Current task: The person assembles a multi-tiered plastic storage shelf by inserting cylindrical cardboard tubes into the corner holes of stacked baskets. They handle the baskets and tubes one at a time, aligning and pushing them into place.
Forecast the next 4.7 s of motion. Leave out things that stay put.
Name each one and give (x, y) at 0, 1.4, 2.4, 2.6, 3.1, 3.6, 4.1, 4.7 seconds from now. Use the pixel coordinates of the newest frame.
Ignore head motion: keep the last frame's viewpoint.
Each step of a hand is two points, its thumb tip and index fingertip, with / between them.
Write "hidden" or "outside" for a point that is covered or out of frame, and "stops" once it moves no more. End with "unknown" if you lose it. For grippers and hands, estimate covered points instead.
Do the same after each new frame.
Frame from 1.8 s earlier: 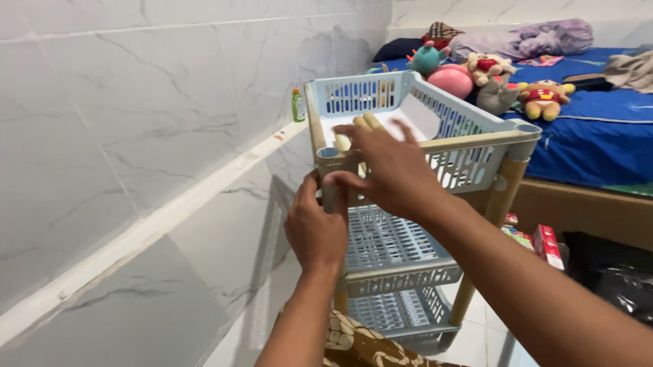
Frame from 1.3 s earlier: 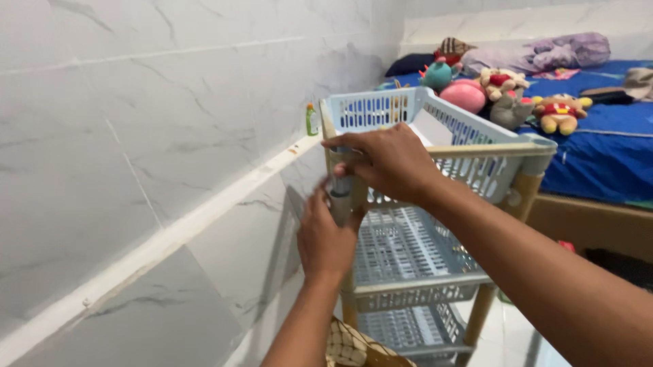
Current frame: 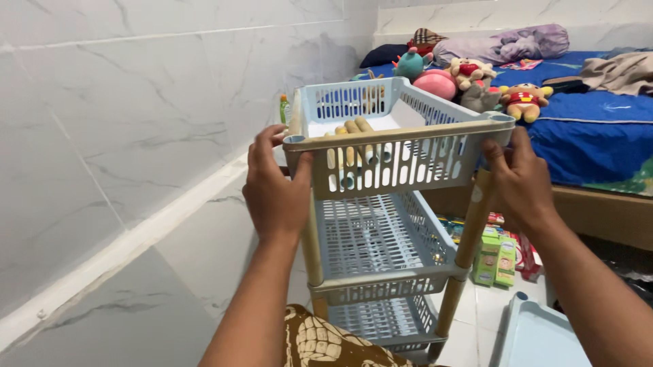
light blue plastic basket with white paper liner: (393, 138) (312, 148) (333, 135) (334, 134) (315, 145) (312, 154) (322, 159) (324, 155)
light blue tiered basket rack: (383, 265) (318, 270) (341, 246) (341, 242) (321, 258) (330, 272) (335, 277) (338, 272)
brown cardboard tube: hidden (410, 145) (435, 163) (441, 169) (436, 188) (445, 208) (453, 234) (457, 233)
brown cardboard tube: (475, 219) (347, 247) (238, 238) (218, 224) (195, 243) (205, 256) (212, 245) (212, 242)
left hand: (312, 151)/(286, 131) (364, 227)/(341, 228) (248, 214)/(229, 205) (222, 200)/(200, 190) (200, 222)/(177, 208) (381, 176)/(372, 152) (465, 161)/(453, 162) (473, 166)/(458, 160)
right hand: (488, 140)/(501, 145) (383, 236)/(381, 230) (328, 261)/(328, 262) (320, 264)/(317, 268) (460, 164)/(458, 165) (465, 154)/(454, 161) (467, 164)/(470, 160) (471, 173)/(475, 163)

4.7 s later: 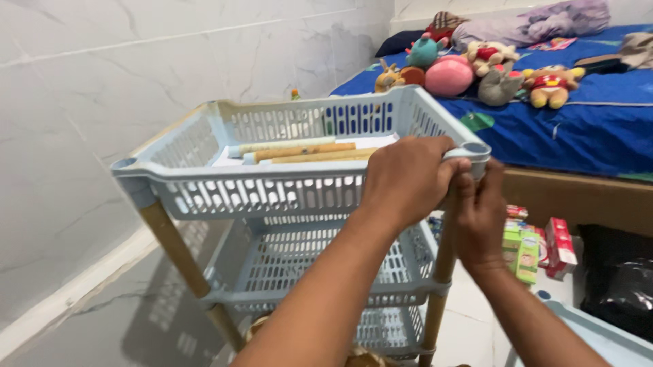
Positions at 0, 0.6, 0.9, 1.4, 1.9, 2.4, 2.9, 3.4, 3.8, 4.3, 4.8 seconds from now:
light blue plastic basket with white paper liner: (306, 155) (315, 155) (314, 157) (342, 159) (330, 154) (333, 135) (320, 139) (324, 147) (326, 152) (327, 151) (322, 146)
light blue tiered basket rack: (321, 275) (320, 275) (323, 276) (341, 280) (331, 261) (328, 245) (314, 235) (375, 261) (378, 264) (390, 262) (388, 262)
brown cardboard tube: hidden hidden hidden hidden hidden (440, 167) (438, 185) (447, 192) (446, 195) (443, 198) (448, 193)
brown cardboard tube: (449, 234) (453, 243) (454, 246) (462, 260) (407, 271) (343, 245) (312, 223) (304, 234) (302, 242) (304, 244) (312, 271)
brown cardboard tube: (175, 250) (182, 247) (184, 247) (192, 238) (205, 193) (219, 140) (226, 152) (238, 156) stops
left hand: (462, 162)/(448, 155) (487, 156)/(456, 153) (484, 151)/(459, 142) (329, 124)/(284, 115) (286, 145)/(249, 167) (297, 113)/(281, 126) (463, 129)/(445, 120) (449, 134)/(436, 131) (450, 136)/(435, 135) (447, 140)/(439, 141) (483, 131)/(455, 108)
right hand: (462, 170)/(469, 158) (477, 163)/(478, 164) (471, 160)/(479, 157) (469, 175)/(490, 172) (407, 206)/(429, 186) (321, 218)/(348, 160) (343, 253)/(347, 212) (462, 132)/(449, 131) (464, 132)/(452, 134) (446, 137)/(453, 131) (458, 148)/(455, 138)

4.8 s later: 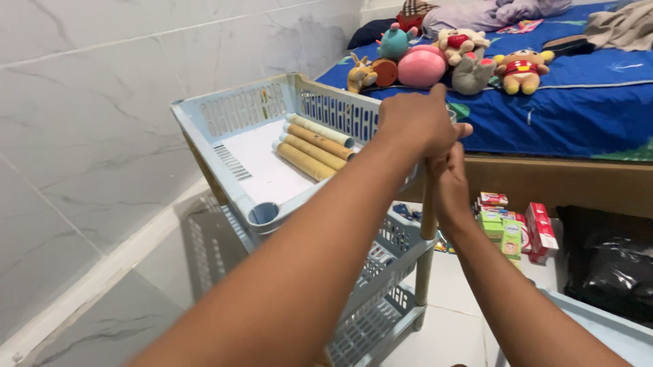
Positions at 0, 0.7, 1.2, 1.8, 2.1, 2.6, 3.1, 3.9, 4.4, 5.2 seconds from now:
light blue plastic basket with white paper liner: (296, 151) (297, 146) (321, 156) (315, 161) (325, 154) (279, 154) (283, 149) (247, 91) (271, 147) (295, 104)
light blue tiered basket rack: (372, 270) (355, 267) (347, 266) (350, 275) (340, 271) (322, 268) (331, 263) (323, 248) (329, 248) (329, 248)
brown cardboard tube: (431, 194) (429, 193) (442, 189) (437, 194) (429, 212) (378, 237) (388, 238) (392, 236) (392, 229) (392, 229)
brown cardboard tube: (293, 289) (309, 327) (311, 283) (311, 299) (263, 272) (192, 238) (199, 239) (206, 237) stops
brown cardboard tube: (206, 171) (209, 166) (210, 162) (212, 169) hidden hidden hidden (280, 135) stops
left hand: (464, 130)/(434, 105) (459, 139)/(445, 112) (370, 139)/(356, 138) (325, 209)/(322, 193) (254, 200)/(263, 178) (320, 177)/(307, 158) (410, 159)/(369, 155) (360, 3)/(321, 12) (412, 130)/(371, 123) (360, 61)/(330, 53)
right hand: (439, 147)/(435, 135) (438, 167)/(439, 136) (454, 140)/(441, 140) (446, 130)/(442, 121) (433, 149)/(434, 130) (364, 165)/(378, 155) (360, 179)/(382, 165) (365, 189)/(382, 187) (398, 90)/(360, 121) (427, 55)/(389, 70)

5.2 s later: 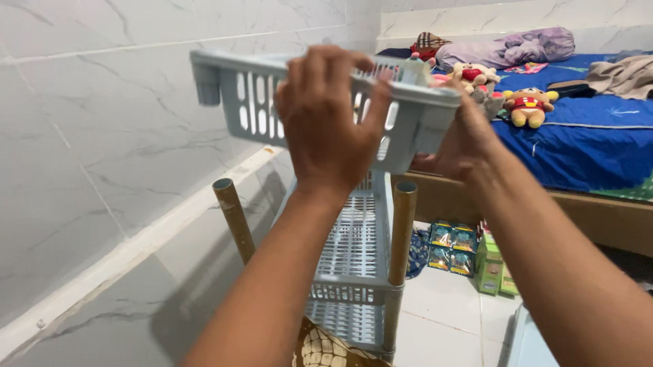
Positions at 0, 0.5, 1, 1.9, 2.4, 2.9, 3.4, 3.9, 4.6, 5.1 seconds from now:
light blue plastic basket with white paper liner: (332, 110) (442, 115) (593, 214) outside outside outside (513, 316) stops
light blue tiered basket rack: (347, 260) (347, 260) (347, 260) (347, 260) (347, 260) (347, 260) (347, 260) (317, 247) stops
brown cardboard tube: (401, 234) (401, 234) (401, 234) (401, 234) (401, 234) (401, 234) (401, 234) (379, 223) stops
left hand: (385, 81)/(361, 74) (441, 110)/(424, 90) (536, 217)/(508, 189) outside/(523, 320) outside/(521, 356) outside/(499, 351) (454, 311)/(459, 301) (371, 280)/(353, 258) (377, 301)/(367, 268) (375, 304)/(365, 270)
right hand: (436, 82)/(403, 93) (543, 109)/(499, 108) (638, 235)/(602, 218) outside outside outside (496, 332)/(491, 334) (352, 242)/(377, 219) (361, 230)/(371, 227) (359, 211)/(365, 221)

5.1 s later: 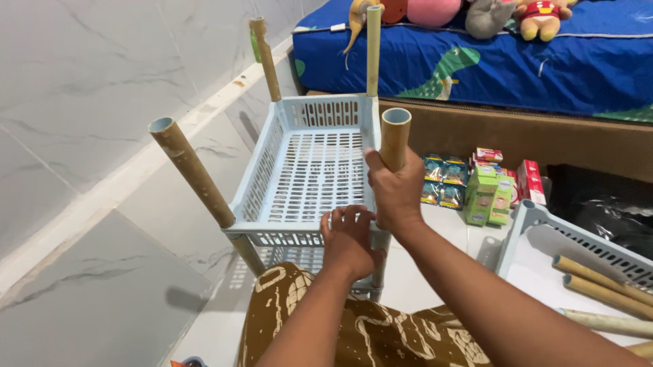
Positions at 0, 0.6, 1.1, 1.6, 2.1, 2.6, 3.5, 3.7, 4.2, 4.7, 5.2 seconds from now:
light blue tiered basket rack: (311, 189) (313, 186) (315, 185) (311, 186) (317, 187) (317, 187) (317, 187) (317, 187) (336, 181) (352, 176) (346, 180)
brown cardboard tube: (391, 165) (388, 169) (388, 162) (436, 159) (514, 218) (551, 298) hidden hidden hidden hidden hidden
brown cardboard tube: (194, 173) (194, 173) (194, 173) (194, 173) (194, 173) (194, 173) (194, 173) (194, 173) (247, 168) (273, 164) (288, 169)
left hand: (381, 251)/(370, 214) (381, 256)/(372, 215) (383, 253)/(373, 214) (427, 237)/(397, 196) (479, 244)/(458, 213) (478, 273)/(460, 242) (331, 204)/(322, 183) (234, 185)/(188, 179) (277, 142)/(276, 138) (286, 131)/(290, 146) (288, 111)/(292, 136)
right hand: (365, 148)/(373, 160) (367, 148)/(370, 157) (359, 130)/(369, 140) (429, 107)/(434, 128) (503, 221)/(492, 227) (538, 293)/(533, 299) (376, 187)/(372, 177) (307, 209)/(303, 199) (350, 223)/(347, 209) (335, 229)/(338, 218) (349, 231)/(331, 201)

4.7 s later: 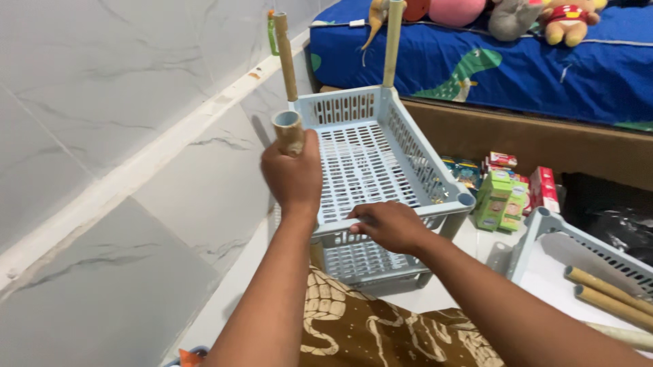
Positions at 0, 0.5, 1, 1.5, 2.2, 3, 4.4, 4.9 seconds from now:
light blue tiered basket rack: (367, 178) (366, 183) (366, 183) (366, 183) (366, 183) (370, 187) (379, 195) (378, 198)
brown cardboard tube: (296, 163) (315, 170) (404, 203) (549, 268) (592, 352) hidden hidden hidden
brown cardboard tube: (286, 57) (284, 57) (284, 57) (284, 57) (284, 57) (253, 78) (232, 157) (236, 125)
left hand: (307, 131)/(310, 146) (313, 110)/(315, 135) (409, 155)/(397, 165) (439, 190)/(417, 189) (366, 189)/(353, 174) (403, 237)/(390, 238) (246, 151)/(217, 146) (243, 120)/(226, 108)
right hand: (347, 231)/(349, 220) (363, 234)/(346, 203) (419, 244)/(406, 225) (540, 267)/(527, 269) (477, 275)/(466, 272) (408, 214)/(405, 219) (380, 226)/(376, 217) (379, 227)/(376, 216)

